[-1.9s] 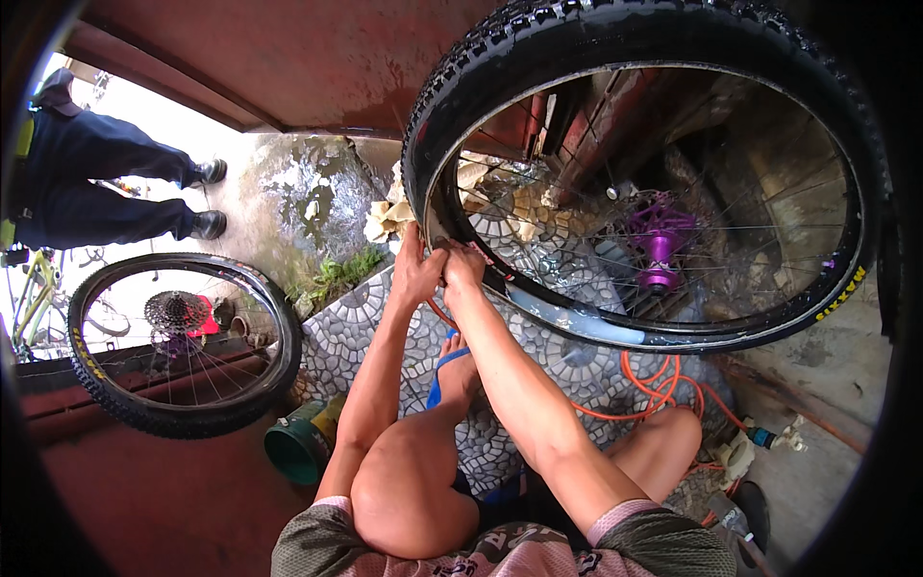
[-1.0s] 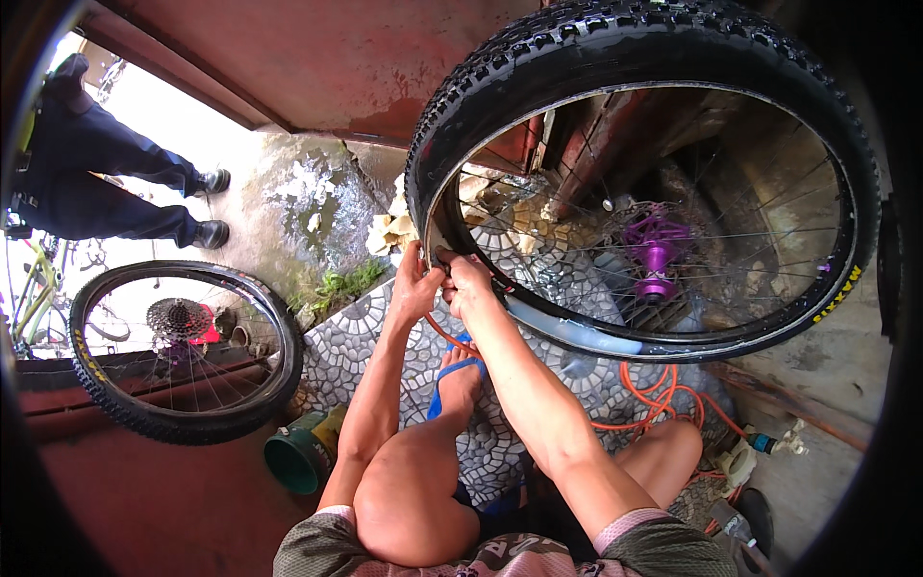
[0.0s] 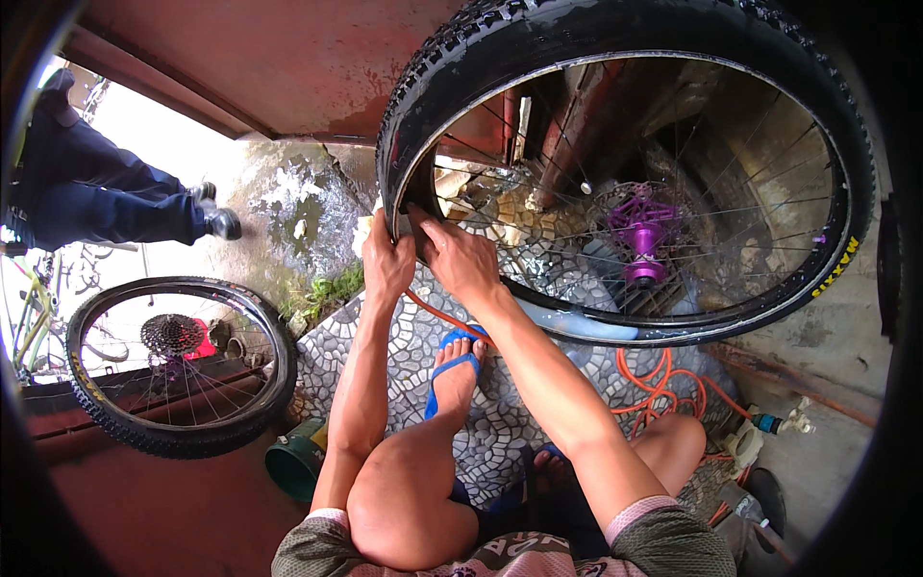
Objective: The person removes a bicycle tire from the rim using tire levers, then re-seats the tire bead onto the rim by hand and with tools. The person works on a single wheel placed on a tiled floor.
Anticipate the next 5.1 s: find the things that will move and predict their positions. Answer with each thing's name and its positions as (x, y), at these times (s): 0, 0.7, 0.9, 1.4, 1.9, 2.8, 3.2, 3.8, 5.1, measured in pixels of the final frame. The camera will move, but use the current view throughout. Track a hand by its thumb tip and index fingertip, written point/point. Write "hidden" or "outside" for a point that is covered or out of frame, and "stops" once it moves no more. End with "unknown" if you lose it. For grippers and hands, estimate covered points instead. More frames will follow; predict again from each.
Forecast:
left hand: (403, 235)/(396, 213) (405, 236)/(405, 218) (408, 235)/(406, 218) (408, 236)/(406, 222) (409, 243)/(409, 222) (414, 247)/(391, 214) (415, 249)/(397, 220) (409, 253)/(385, 217) (413, 257)/(414, 261)
right hand: (427, 246)/(416, 213) (428, 231)/(426, 228) (428, 228)/(429, 227) (447, 257)/(447, 260) (429, 246)/(440, 254) (438, 248)/(440, 254) (428, 238)/(433, 247) (431, 246)/(432, 252) (428, 248)/(432, 250)

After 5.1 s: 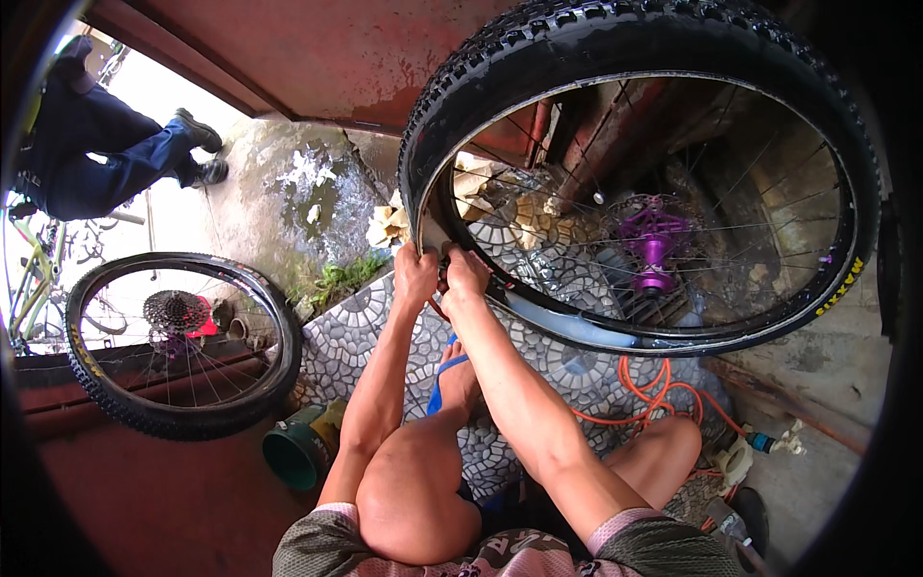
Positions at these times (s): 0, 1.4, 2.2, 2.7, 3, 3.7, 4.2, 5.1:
left hand: (429, 252)/(429, 256) (432, 254)/(428, 228) (433, 252)/(430, 226) (425, 243)/(404, 223) (432, 252)/(415, 226) (421, 245)/(425, 238) stops
right hand: (444, 244)/(448, 246) (446, 242)/(446, 244) (493, 302)/(499, 303) (353, 263)/(336, 230) (442, 270)/(438, 251) (449, 243)/(430, 214) (445, 236)/(433, 218) (441, 236)/(435, 223)

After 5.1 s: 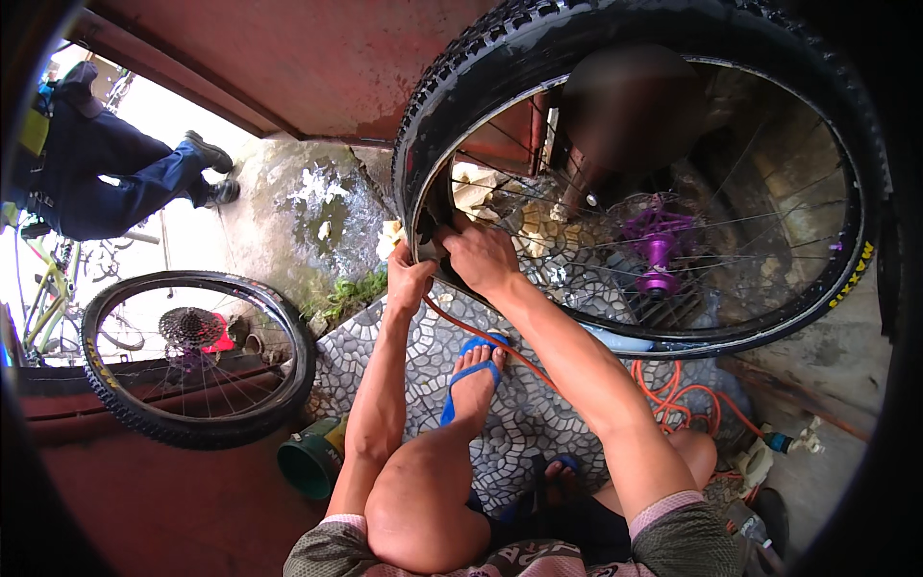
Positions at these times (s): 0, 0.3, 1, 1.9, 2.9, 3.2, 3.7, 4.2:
left hand: (432, 263)/(431, 249) (435, 263)/(435, 249) (434, 262)/(433, 249) (436, 263)/(434, 248) (428, 264)/(424, 232) (432, 270)/(424, 233) stops
right hand: (446, 247)/(440, 235) (450, 252)/(450, 242) (448, 258)/(444, 246) (458, 261)/(447, 252) (443, 268)/(434, 241) (446, 267)/(429, 240) stops

